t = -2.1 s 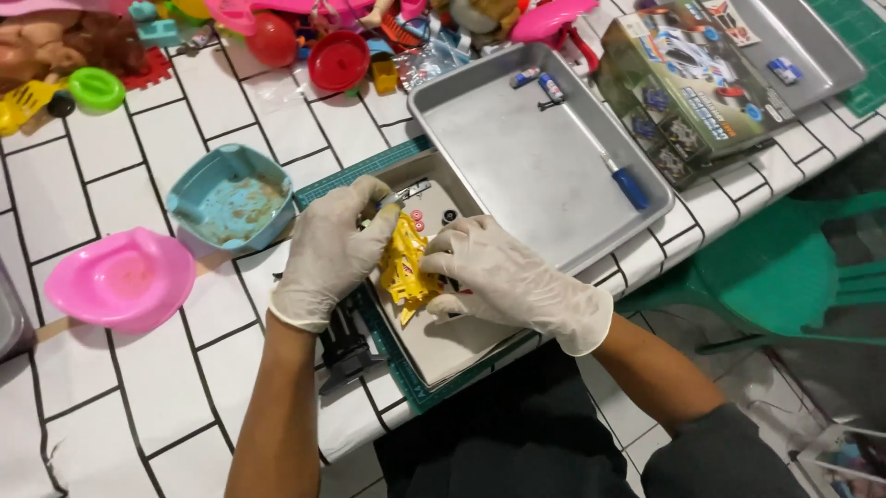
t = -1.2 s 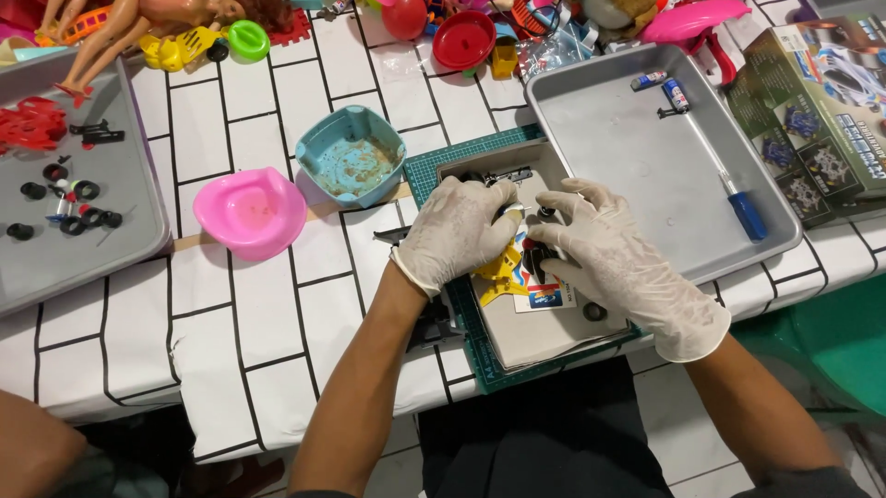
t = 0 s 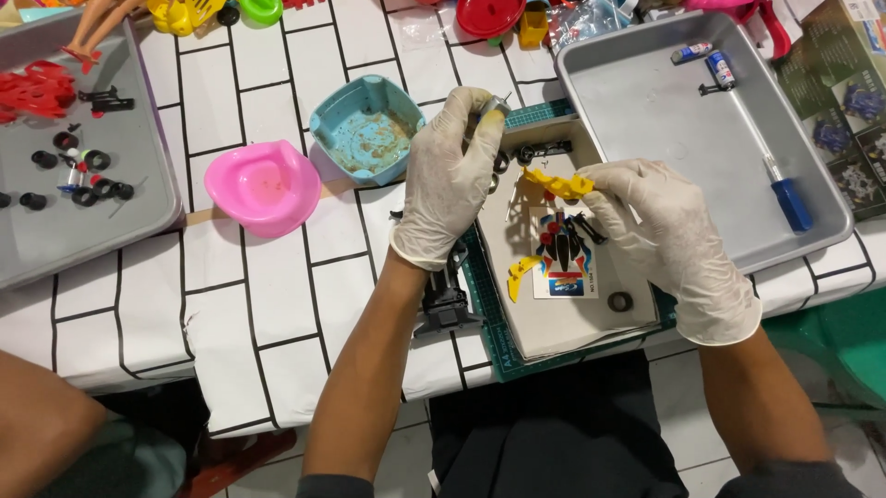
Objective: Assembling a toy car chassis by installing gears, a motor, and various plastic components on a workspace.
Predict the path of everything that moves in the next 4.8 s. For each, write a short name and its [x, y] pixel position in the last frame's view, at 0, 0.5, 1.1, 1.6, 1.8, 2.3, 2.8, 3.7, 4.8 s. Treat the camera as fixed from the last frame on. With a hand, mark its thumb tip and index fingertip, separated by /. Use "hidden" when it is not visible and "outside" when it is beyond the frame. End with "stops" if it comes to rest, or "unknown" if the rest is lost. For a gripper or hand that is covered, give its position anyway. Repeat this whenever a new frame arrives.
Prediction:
yellow toy car body shell: [558, 184] [530, 239] stops
small silver and blue motor: [490, 109] [483, 111] [458, 95] [472, 99] [476, 98] [513, 109] [509, 110] [506, 105] [520, 115]
left hand: [498, 114]/[493, 118] [489, 115]/[488, 116] [461, 98]/[461, 89] [475, 104]/[474, 93] [478, 104]/[479, 92] [510, 117]/[511, 95] [506, 119]/[507, 92] [500, 118]/[500, 88] [511, 127]/[516, 96]
right hand: [587, 193]/[583, 180] [554, 280]/[550, 247] [491, 173]/[494, 160] [482, 169]/[496, 153] [482, 174]/[491, 156] [506, 117]/[512, 86] [505, 117]/[510, 91] [521, 115]/[528, 90] [533, 113]/[485, 99]

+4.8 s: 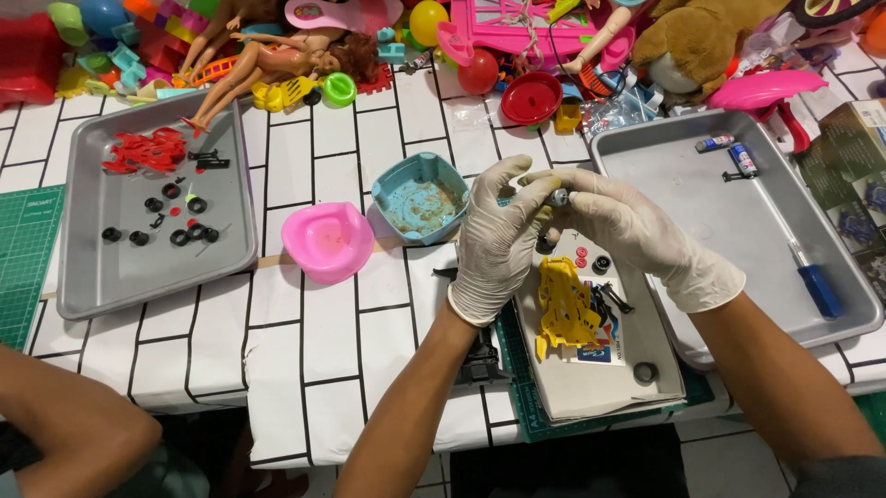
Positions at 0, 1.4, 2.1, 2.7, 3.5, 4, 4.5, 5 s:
small silver and blue motor: [556, 198] [562, 200] [573, 204] [658, 255] [701, 207] [605, 163] [571, 187] [573, 185]
black toy car chassis: [479, 346] [479, 346] [479, 346] [479, 346] [474, 315] [625, 213] [588, 231] [590, 228]
left hand: [548, 206]/[554, 182] [547, 209]/[547, 184] [566, 214]/[566, 182] [479, 330]/[448, 320] [463, 291]/[429, 255] [611, 189]/[600, 158] [577, 205]/[563, 163] [579, 199]/[567, 166]
right hand: [568, 198]/[527, 182] [579, 202]/[538, 191] [566, 206]/[547, 187] [668, 234]/[631, 243] [683, 217]/[670, 194] [618, 181]/[607, 141] [588, 206]/[585, 182] [589, 193]/[585, 185]

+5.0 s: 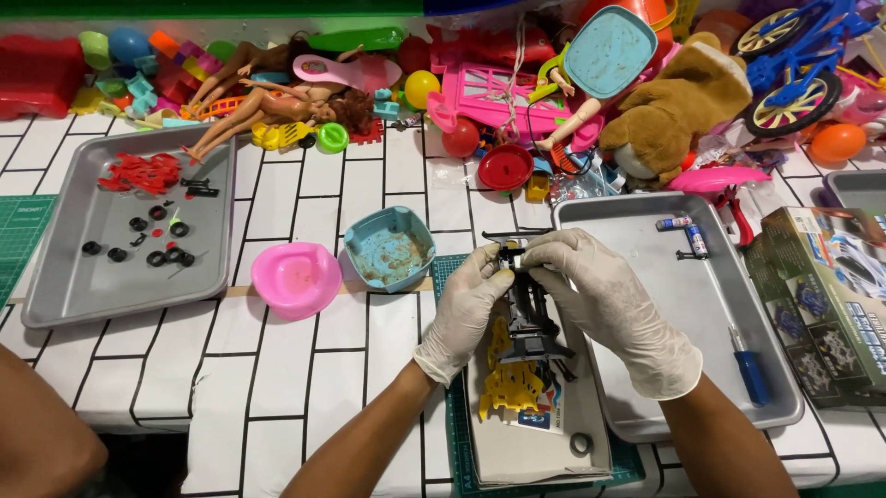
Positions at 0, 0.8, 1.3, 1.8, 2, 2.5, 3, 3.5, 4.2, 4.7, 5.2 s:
small silver and blue motor: [518, 260] hidden hidden hidden hidden hidden [512, 265] [517, 270] [518, 276] [518, 278] [527, 273]
black toy car chassis: [526, 303] [513, 308] [511, 308] [516, 312] [515, 312] [512, 312] [512, 306] [509, 309] [508, 309] [506, 313] [520, 309]
left hand: [521, 274]/[516, 241] [507, 257]/[510, 241] [501, 257]/[507, 248] [503, 257]/[507, 242] [504, 262]/[505, 245] [502, 262]/[506, 246] [511, 267]/[513, 254] [520, 275]/[520, 263] [516, 276]/[515, 264] [523, 280]/[518, 266] [520, 276]/[525, 256]
right hand: [532, 270]/[527, 262] [516, 272]/[520, 273] [511, 274]/[513, 270] [526, 275]/[518, 263] [523, 275]/[529, 268] [519, 276]/[516, 269] [524, 263]/[541, 237] [526, 258]/[534, 252] [524, 266]/[528, 265] [523, 272]/[529, 261] [535, 267]/[543, 251]

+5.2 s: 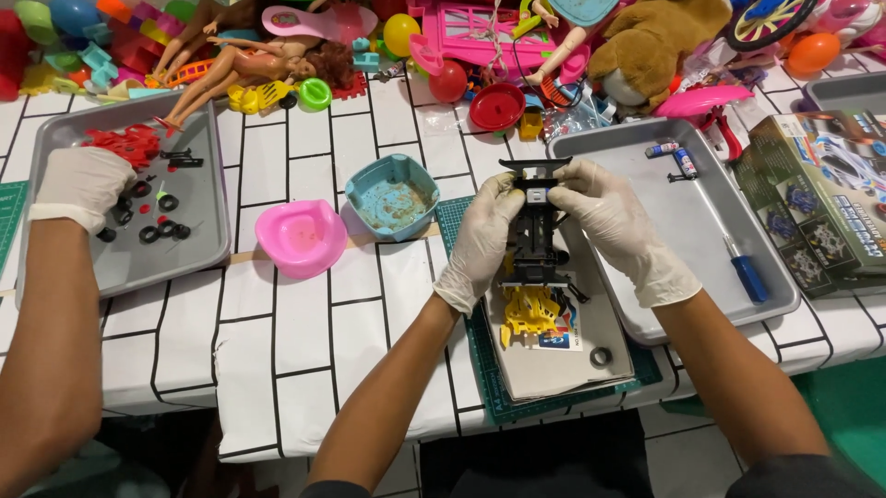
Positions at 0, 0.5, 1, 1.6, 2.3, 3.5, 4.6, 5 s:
small silver and blue motor: [536, 196] [538, 203] [547, 212] [520, 182] [471, 198] [443, 195] [429, 316] [423, 316]
black toy car chassis: [534, 228] [539, 230] [547, 230] [556, 222] [509, 244] [454, 236] [440, 367] [433, 370]
left hand: [532, 194]/[534, 176] [541, 196]/[528, 175] [563, 213]/[552, 199] [528, 186]/[518, 181] [458, 197]/[450, 183] [443, 190]/[421, 167] [430, 313]/[411, 289] [410, 300]/[389, 288]
right hand: [541, 193]/[547, 177] [541, 198]/[552, 182] [544, 200]/[558, 168] [577, 214]/[583, 173] [554, 277]/[552, 270] [490, 254]/[499, 244] [552, 249]/[534, 257] [511, 264]/[519, 258]

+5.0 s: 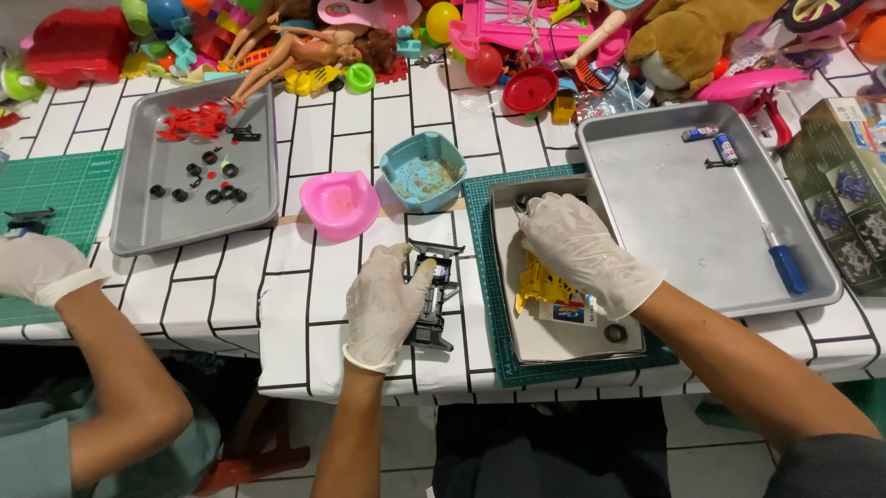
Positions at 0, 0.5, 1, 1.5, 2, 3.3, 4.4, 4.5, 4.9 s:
small silver and blue motor: [436, 270] hidden hidden hidden hidden [435, 250] stops
black toy car chassis: [431, 296] [414, 244] stops
thin metal axle with green gear: hidden [530, 213] [542, 153] [494, 150] [499, 152] [520, 164] [535, 179] stops
left hand: [428, 260]/[411, 250] [495, 226]/[488, 206] [538, 158]/[541, 154] [487, 144]/[484, 141] [498, 148]/[493, 144] [516, 165]/[515, 153] [538, 180]/[532, 161] [538, 179]/[532, 162] [541, 183]/[535, 153]
right hand: [531, 239]/[540, 234] [535, 208]/[535, 213] [545, 152]/[538, 154] [530, 171]/[511, 153] [535, 167]/[515, 155] [537, 163]/[523, 162] [551, 173]/[541, 176] [545, 178]/[538, 181] [555, 172]/[552, 172]

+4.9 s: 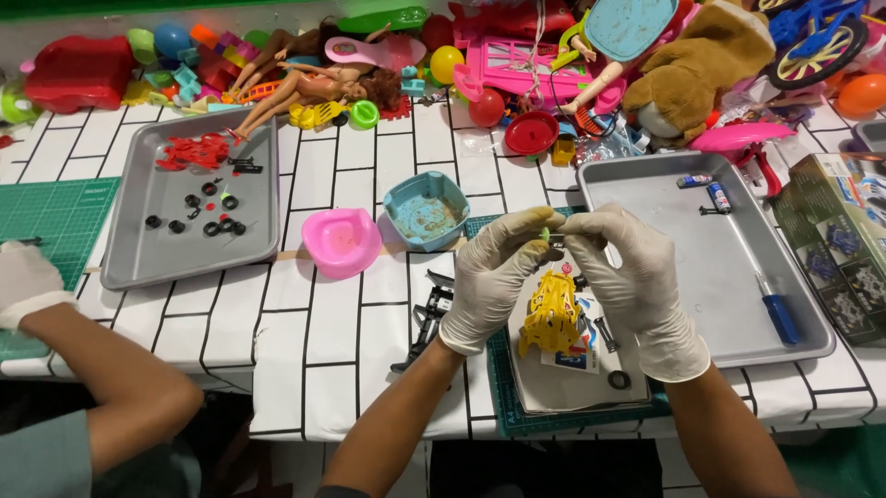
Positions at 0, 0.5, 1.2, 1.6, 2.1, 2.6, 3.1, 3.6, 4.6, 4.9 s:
small silver and blue motor: [443, 303] [446, 307] [441, 295] [546, 228] stops
black toy car chassis: [431, 326] [443, 333] [448, 326] [563, 265] [533, 244] [526, 239] [535, 242] stops
thin metal axle with green gear: [547, 234] [558, 271] [567, 283] [525, 214] [525, 219] stops
left hand: [549, 242]/[544, 210] [466, 333]/[417, 300] [462, 310]/[434, 287] [542, 241]/[526, 199] [529, 233]/[523, 203] [526, 231]/[517, 196] [538, 236]/[530, 196] [521, 236]/[516, 200] [523, 238]/[515, 204] [526, 238]/[521, 206]
right hand: [562, 229]/[559, 230] [572, 279]/[572, 264] [584, 285]/[572, 274] [565, 222]/[554, 213] [574, 230]/[546, 219] [570, 220]/[580, 206] [564, 221]/[585, 215] [567, 221]/[570, 209] [556, 224]/[569, 215] [560, 224]/[574, 211]

